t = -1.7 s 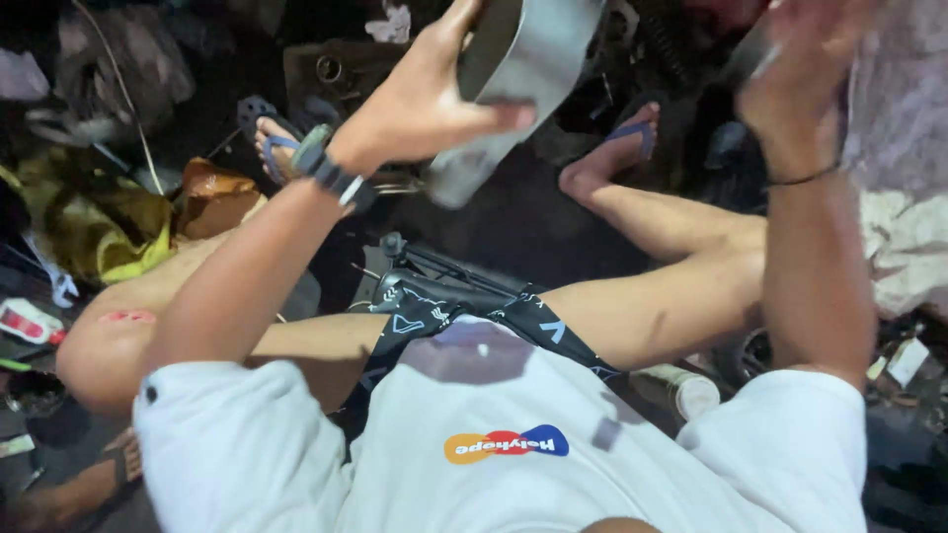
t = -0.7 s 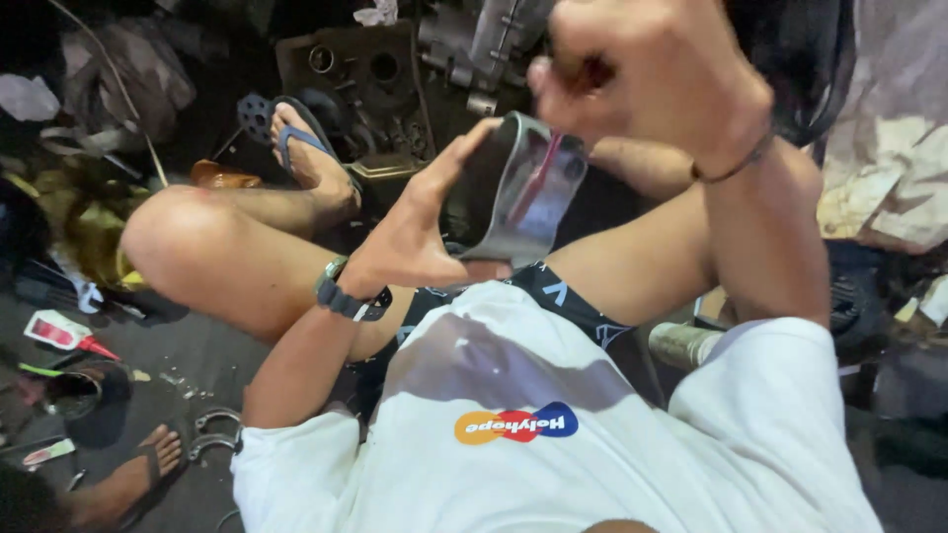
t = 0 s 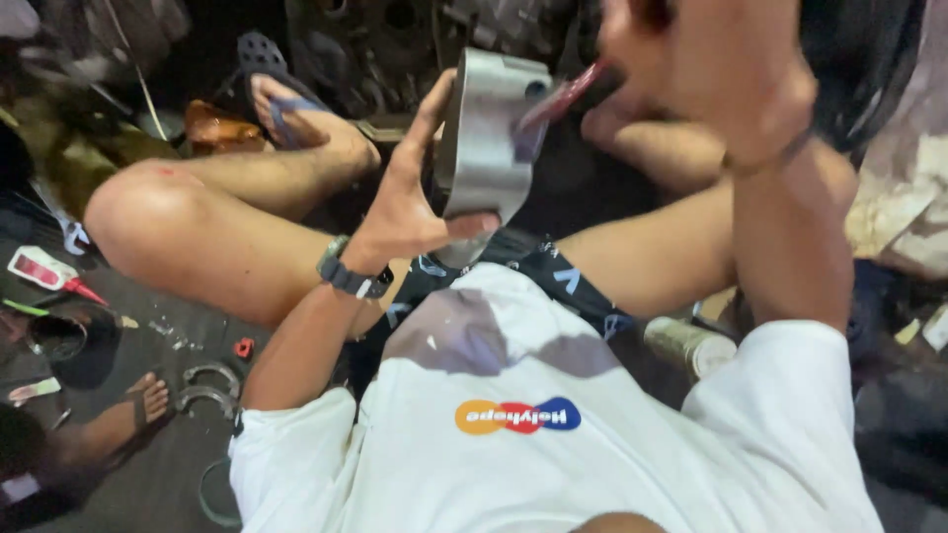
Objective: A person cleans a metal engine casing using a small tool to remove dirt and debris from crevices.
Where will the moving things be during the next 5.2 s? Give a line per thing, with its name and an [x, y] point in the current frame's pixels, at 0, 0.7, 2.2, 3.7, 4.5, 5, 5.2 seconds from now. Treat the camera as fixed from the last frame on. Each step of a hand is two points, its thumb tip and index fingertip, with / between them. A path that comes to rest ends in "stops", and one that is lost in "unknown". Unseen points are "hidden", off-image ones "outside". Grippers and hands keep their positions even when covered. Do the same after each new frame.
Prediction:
silver metal engine casing: [489, 148] [477, 137] [479, 141] [471, 140] [460, 136] [457, 142] [448, 150]
red toothbrush: [554, 129] [532, 99] [556, 140] [546, 87] [532, 134] [531, 126] [529, 136]
left hand: [494, 228]/[459, 81] [486, 207]/[433, 69] [487, 215]/[433, 71] [486, 213]/[429, 75] [476, 207]/[412, 72] [473, 213]/[404, 77] [470, 216]/[400, 86]

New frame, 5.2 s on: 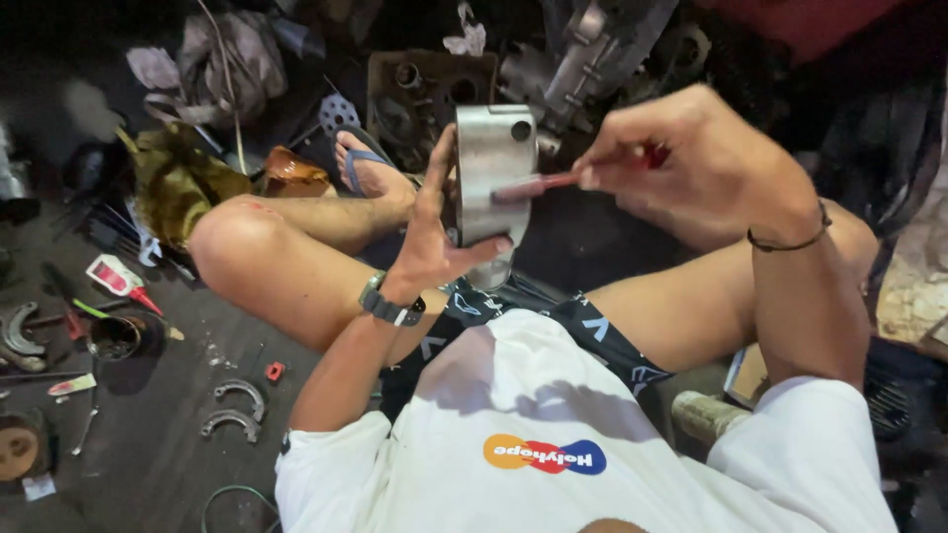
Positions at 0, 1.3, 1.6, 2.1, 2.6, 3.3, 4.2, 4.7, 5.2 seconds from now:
silver metal engine casing: [493, 187] [504, 190] [505, 186] [499, 182] [494, 174] [493, 172] [471, 166] [446, 166] [437, 165]
red toothbrush: [570, 178] [555, 160] [562, 135] [564, 125] [566, 117] [551, 137] [529, 148] [498, 160] [492, 157]
left hand: [507, 247]/[458, 129] [513, 248]/[474, 132] [514, 246]/[475, 129] [512, 238]/[471, 124] [508, 231]/[464, 120] [506, 228]/[455, 113] [493, 225]/[438, 111] [467, 222]/[403, 109] [463, 221]/[389, 111]
right hand: [594, 176]/[601, 166] [584, 172]/[592, 160] [585, 158]/[589, 145] [589, 146]/[605, 135] [592, 138]/[604, 129] [581, 150]/[589, 140] [559, 139]/[567, 128] [519, 148]/[531, 140] [514, 144]/[519, 130]

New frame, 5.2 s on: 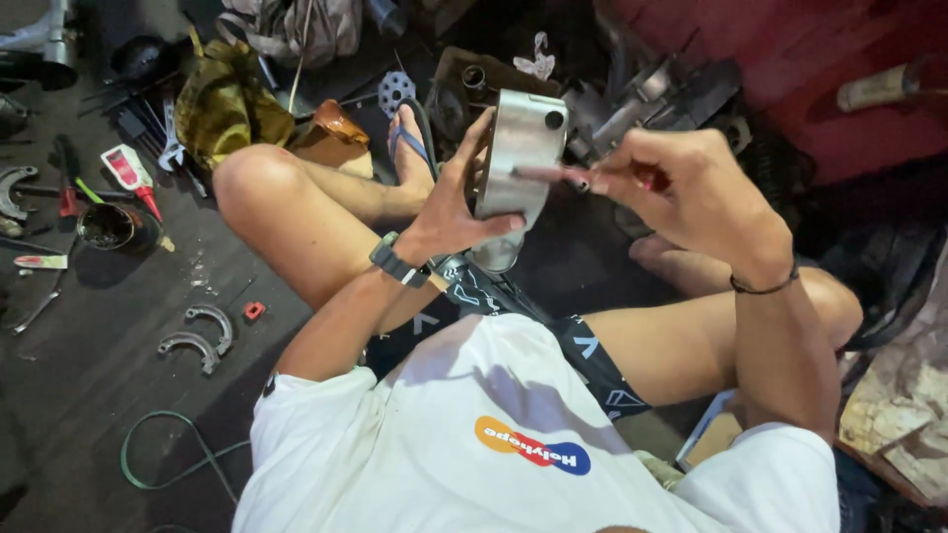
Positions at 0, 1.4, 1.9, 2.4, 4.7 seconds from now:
silver metal engine casing: [520, 169] [507, 162] [533, 184] [539, 191] [533, 193]
red toothbrush: [584, 176] [600, 122] [632, 132] [604, 156] [625, 150]
left hand: [524, 226]/[496, 108] [524, 213]/[476, 121] [542, 226]/[514, 148] [538, 228]/[520, 163] [538, 236]/[518, 167]
right hand: [607, 172]/[618, 162] [612, 127]/[619, 115] [641, 84]/[654, 97] [627, 113]/[647, 132] [638, 109]/[657, 127]

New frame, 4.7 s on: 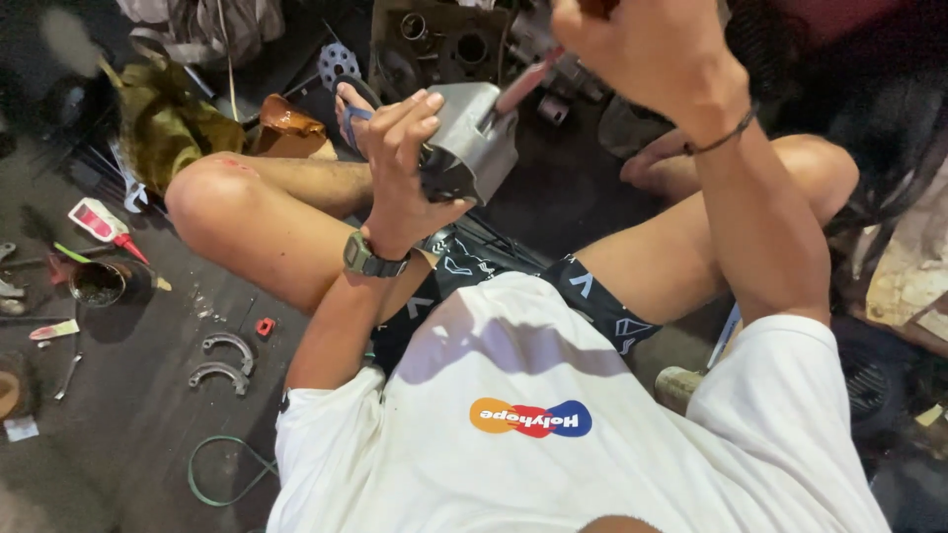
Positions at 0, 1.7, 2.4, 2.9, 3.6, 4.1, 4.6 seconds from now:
red toothbrush: [551, 64] hidden [536, 72] [536, 70] [547, 58] [537, 84] [553, 60]

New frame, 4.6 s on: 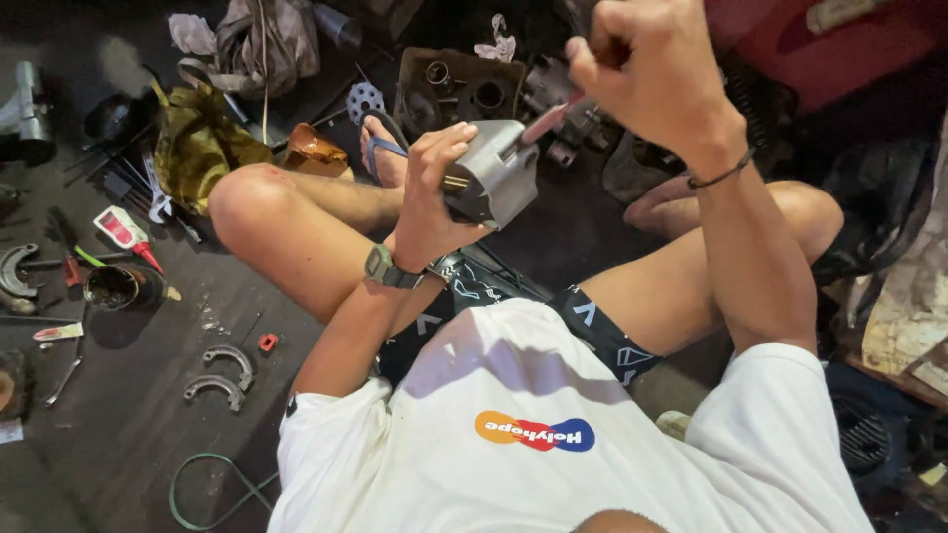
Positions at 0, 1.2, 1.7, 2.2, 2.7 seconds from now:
red toothbrush: [572, 101] [555, 121] [560, 110] [551, 112] [562, 100]
right hand: [575, 52]/[612, 68] [564, 63]/[599, 87] [564, 52]/[598, 77] [557, 55]/[591, 76] [571, 46]/[600, 68]

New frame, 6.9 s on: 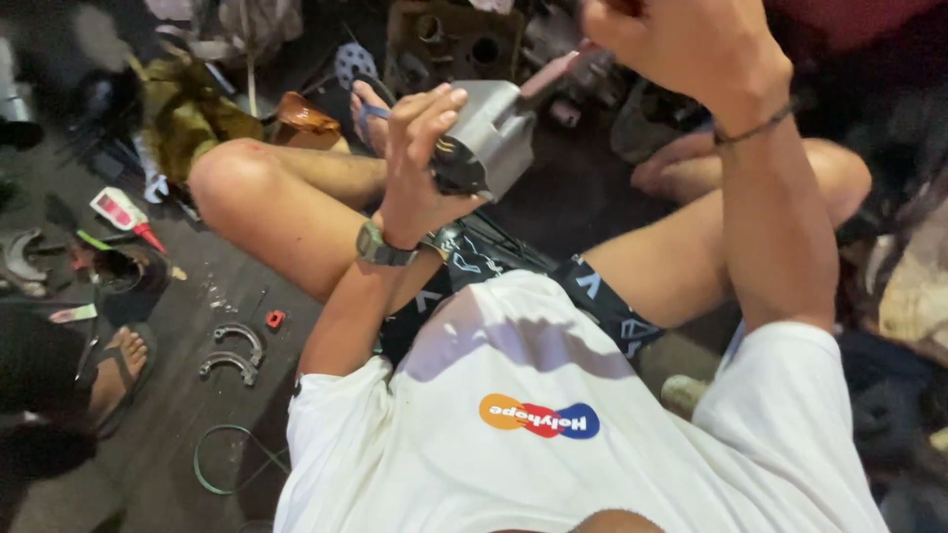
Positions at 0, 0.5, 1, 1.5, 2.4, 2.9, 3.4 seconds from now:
silver metal engine casing: [484, 139] [499, 147] [495, 150] [507, 146] [490, 160] [479, 164] [478, 164]
red toothbrush: hidden [567, 95] [571, 88] [614, 81] [574, 84] [546, 110] [553, 82]
left hand: [505, 179]/[463, 119] [515, 191]/[473, 120] [520, 198]/[459, 119] [531, 196]/[472, 120] [519, 207]/[459, 134] [509, 208]/[451, 149] [511, 202]/[439, 148]

